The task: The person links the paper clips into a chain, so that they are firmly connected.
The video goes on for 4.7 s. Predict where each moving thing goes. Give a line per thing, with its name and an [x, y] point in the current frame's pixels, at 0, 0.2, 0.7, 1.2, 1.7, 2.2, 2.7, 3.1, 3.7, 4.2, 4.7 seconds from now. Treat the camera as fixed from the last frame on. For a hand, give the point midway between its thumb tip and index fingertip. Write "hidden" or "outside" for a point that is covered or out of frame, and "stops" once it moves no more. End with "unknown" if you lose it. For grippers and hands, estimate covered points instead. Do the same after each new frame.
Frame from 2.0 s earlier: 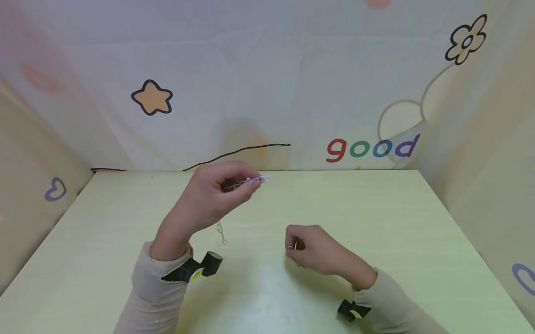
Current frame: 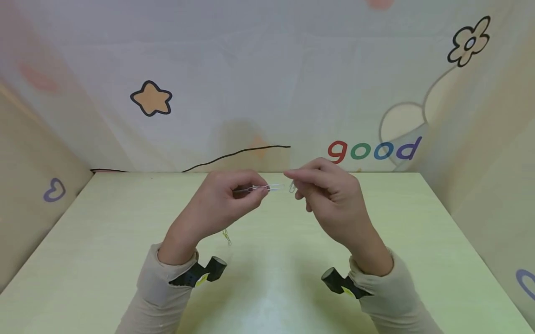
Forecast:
white and yellow paper clip chain: [250, 189] [252, 192] [253, 193] [248, 189] [239, 218] [267, 190] [299, 184] [326, 175] [346, 170] [345, 172] [341, 180]
single white paper clip: [293, 186] [290, 189] [287, 191] [284, 192] [285, 196] hidden hidden hidden hidden hidden hidden
left hand: [269, 194] [271, 196] [272, 198] [273, 189] [273, 187] [267, 197] [265, 199] [265, 198] [264, 191] [257, 176] [254, 166]
right hand: [294, 179] [290, 181] [287, 185] [284, 186] [285, 189] [315, 180] [382, 153] [418, 148] [441, 145] [437, 142] [427, 142]

